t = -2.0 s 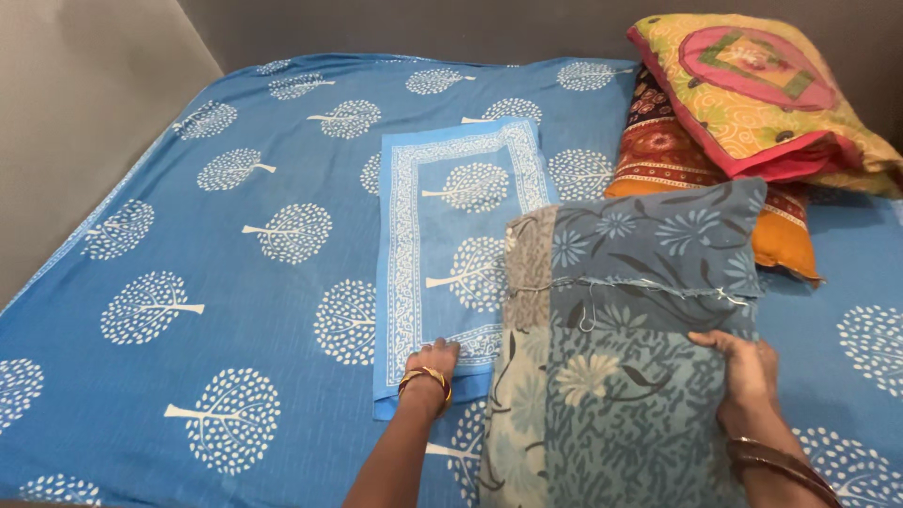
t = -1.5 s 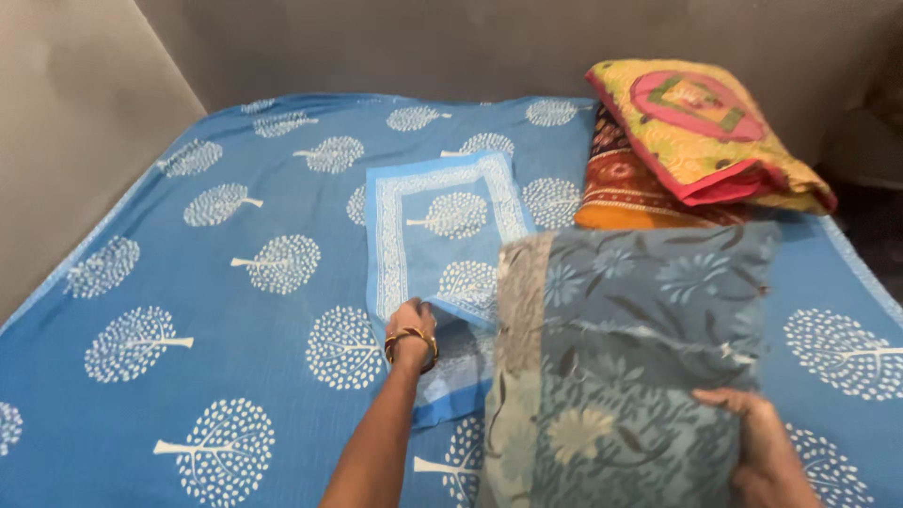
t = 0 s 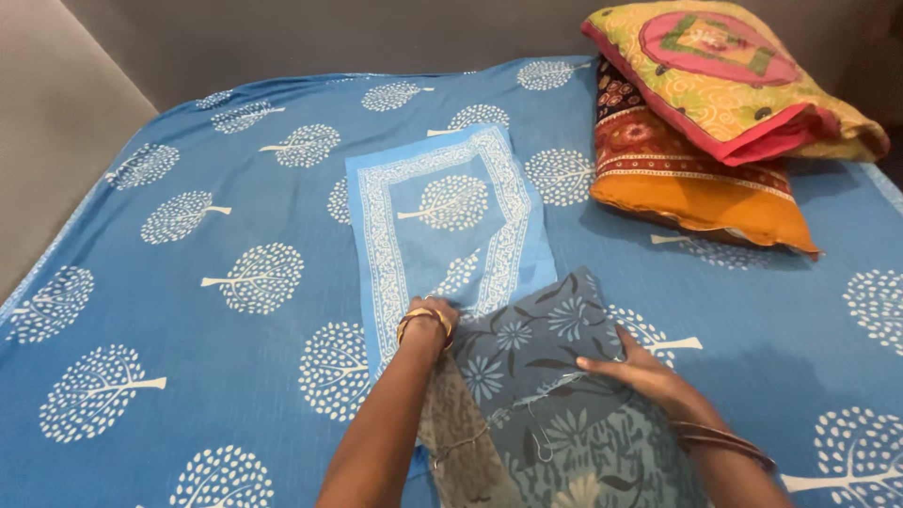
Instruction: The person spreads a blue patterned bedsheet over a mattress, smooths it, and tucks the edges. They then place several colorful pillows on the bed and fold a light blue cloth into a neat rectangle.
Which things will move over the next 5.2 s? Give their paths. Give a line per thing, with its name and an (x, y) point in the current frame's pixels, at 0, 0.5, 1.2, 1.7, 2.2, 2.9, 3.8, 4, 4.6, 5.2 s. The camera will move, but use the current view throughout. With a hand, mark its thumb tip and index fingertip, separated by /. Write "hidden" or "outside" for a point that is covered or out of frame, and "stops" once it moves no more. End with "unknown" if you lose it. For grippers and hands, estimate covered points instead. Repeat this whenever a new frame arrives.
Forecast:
grey-blue floral pillow: (550, 409) (533, 414) (468, 435) (498, 448) (495, 419) (512, 413) (448, 399) (432, 404) (443, 411) (423, 422)
light blue patterned pillowcase: (449, 247) (441, 238) (414, 252) (424, 275) (434, 253) (427, 253) (373, 263) (375, 254) (395, 250) (363, 278)
left hand: (441, 330)/(444, 320) (448, 305)/(447, 301) (517, 286)/(511, 277) (491, 343)/(487, 323) (366, 398)/(332, 364) (372, 410)/(367, 411) (337, 394)/(317, 377) (343, 376)/(320, 347) (346, 350)/(348, 348) (407, 358)/(393, 323)
right hand: (586, 363)/(618, 329) (577, 376)/(624, 346) (484, 405)/(512, 357) (508, 333)/(526, 302) (431, 408)/(465, 344) (407, 387)/(411, 350) (365, 395)/(373, 375) (368, 419)/(368, 365) (361, 429)/(367, 361) (429, 385)/(438, 352)

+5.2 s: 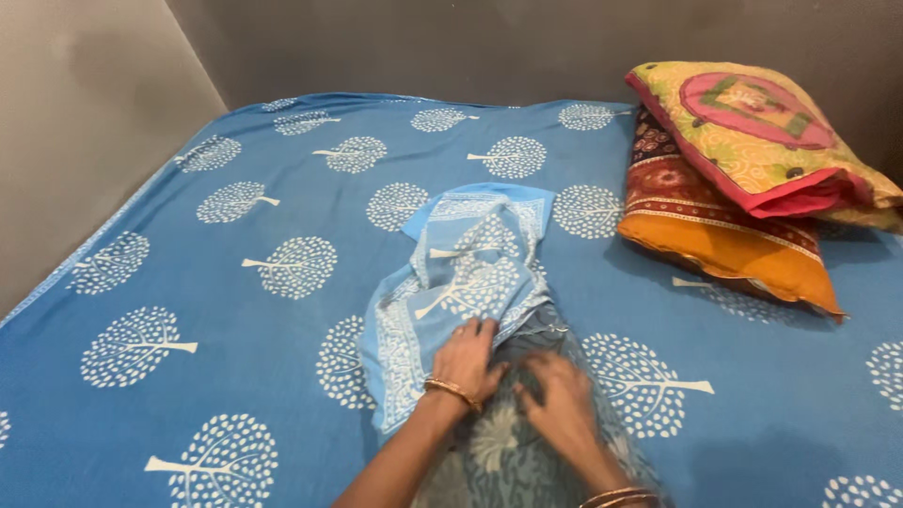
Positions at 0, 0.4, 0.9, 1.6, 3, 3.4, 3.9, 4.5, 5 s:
grey-blue floral pillow: (508, 423) (509, 416) (497, 455) (525, 398) (546, 385) (586, 386) (546, 399) (544, 414) (530, 406)
light blue patterned pillowcase: (466, 282) (471, 284) (493, 293) (512, 265) (513, 253) (519, 270) (517, 268) (529, 279) (515, 275)
left hand: (498, 360)/(489, 326) (536, 299)/(543, 286) (593, 359)/(608, 338) (437, 347)/(431, 324) (464, 354)/(462, 335) (521, 425)/(497, 427) (434, 357)/(424, 337) (479, 376)/(477, 366) (586, 312)/(588, 304)
right hand: (516, 389)/(525, 359) (539, 390)/(576, 367) (509, 378)/(516, 362) (577, 351)/(604, 330) (549, 317)/(543, 311) (591, 289)/(587, 282) (479, 395)/(480, 358) (521, 402)/(519, 371) (586, 396)/(620, 381)

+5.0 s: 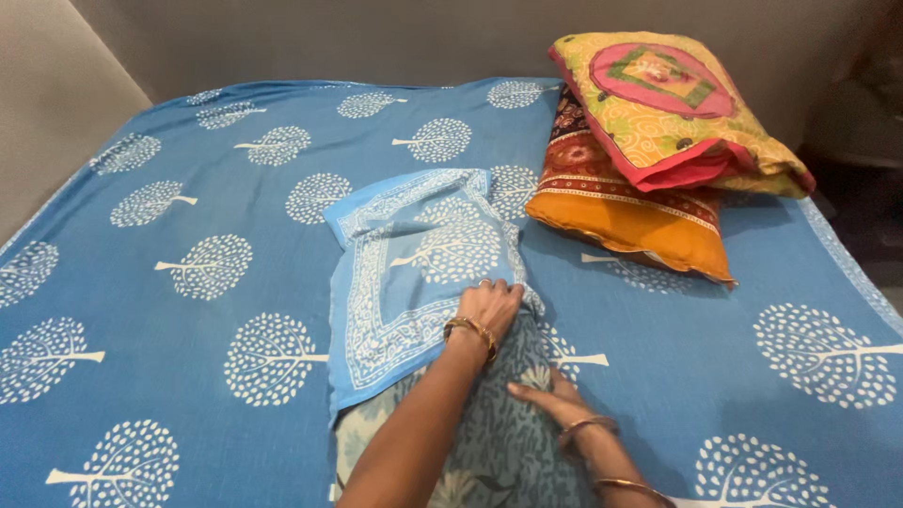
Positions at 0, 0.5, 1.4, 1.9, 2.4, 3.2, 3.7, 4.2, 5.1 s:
grey-blue floral pillow: (459, 402) (429, 450) (457, 392) (454, 392) (470, 372) (434, 372) (429, 389) (433, 433) (441, 432)
light blue patterned pillowcase: (430, 268) (404, 292) (427, 263) (436, 260) (438, 260) (405, 253) (417, 262) (435, 289) (436, 284)
left hand: (507, 301)/(509, 292) (498, 352)/(506, 325) (347, 357)/(342, 336) (356, 395)/(354, 360) (368, 349)/(368, 340) (388, 323)/(387, 307) (343, 365)/(334, 352) (358, 427)/(357, 408) (528, 340)/(542, 328)
right hand: (512, 387)/(551, 365) (470, 363)/(474, 340) (454, 380)/(477, 342) (362, 449)/(355, 369) (414, 350)/(415, 333) (418, 285)/(421, 278) (376, 416)/(368, 364) (484, 360)/(497, 336) (504, 414)/(512, 389)

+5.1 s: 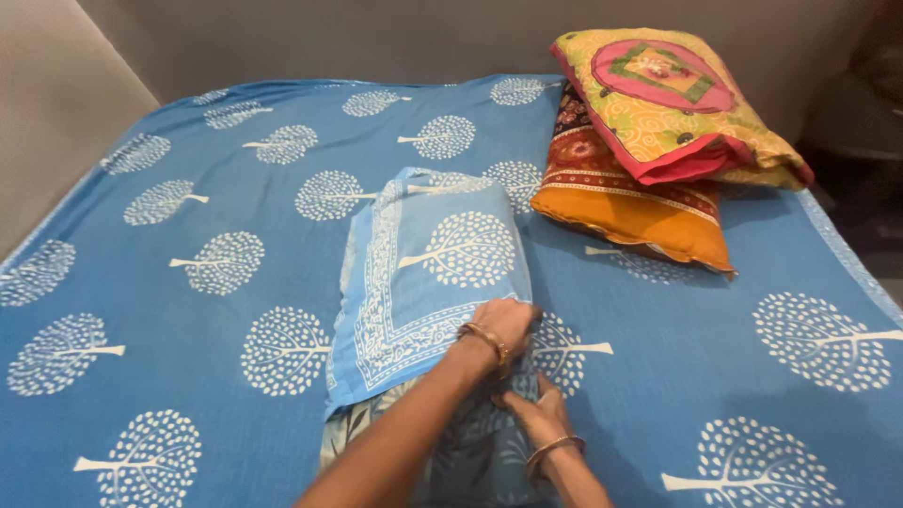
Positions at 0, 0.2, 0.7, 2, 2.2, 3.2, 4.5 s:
grey-blue floral pillow: (437, 416) (431, 448) (480, 412) (436, 375) (437, 315) (469, 131) outside
light blue patterned pillowcase: (435, 275) (425, 290) (438, 281) (420, 275) (360, 232) (455, 336) (425, 203)
left hand: (521, 329)/(535, 319) (511, 361)/(523, 343) (448, 388)/(441, 355) (304, 376)/(325, 361) (286, 326)/(297, 294) (166, 81)/(195, 98) outside
right hand: (498, 399)/(506, 376) (479, 364)/(488, 362) (528, 353)/(556, 355) (553, 325)/(549, 313) (590, 265)/(586, 262) outside outside

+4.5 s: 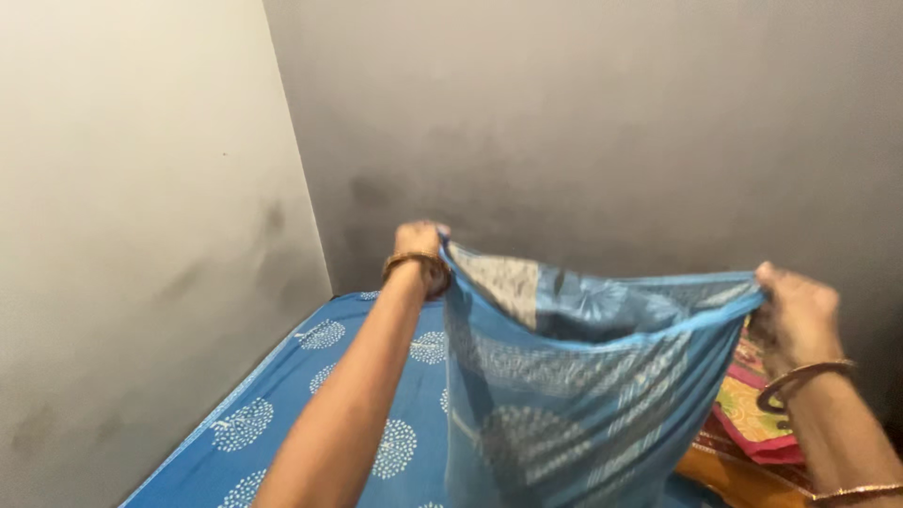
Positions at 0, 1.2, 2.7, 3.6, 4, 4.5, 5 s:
light blue patterned pillowcase: (578, 409) (558, 414) (521, 442) (513, 441) (525, 441) (504, 421) (512, 449)
left hand: (436, 234)/(447, 232) (532, 243)/(537, 229) (457, 429)/(446, 434) (442, 428)/(434, 434) (481, 380)/(472, 385) (446, 388)/(442, 390) (461, 404)/(451, 407)
right hand: (754, 267)/(751, 280) (560, 420)/(558, 390) (568, 460)/(586, 464) (554, 473)/(560, 477) (598, 424)/(607, 438) (551, 378)/(555, 380) (572, 462)/(580, 463)

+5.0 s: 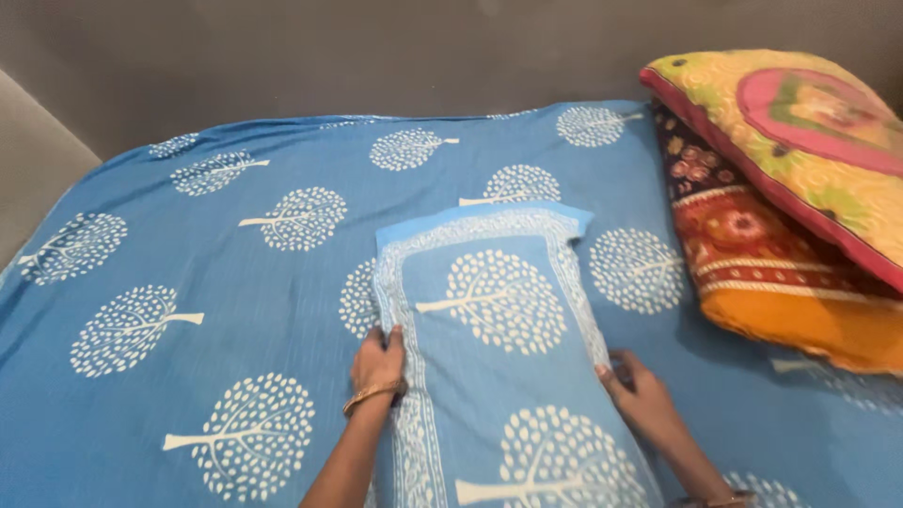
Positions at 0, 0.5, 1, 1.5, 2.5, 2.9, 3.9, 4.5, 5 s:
light blue patterned pillowcase: (501, 374) (520, 395) (517, 390) (531, 396) (543, 415) (554, 413) (530, 416) (533, 374) (527, 366)
left hand: (397, 329)/(381, 333) (416, 438)/(404, 444) outside outside outside/(711, 478) (677, 448)/(697, 414) outside (412, 446)/(392, 445) (407, 428)/(407, 427)
right hand: (601, 369)/(606, 359) (671, 466)/(671, 477) (690, 467)/(677, 490) outside (728, 498)/(711, 457) (846, 507)/(815, 453) outside (573, 434)/(606, 387) (449, 347)/(481, 300)

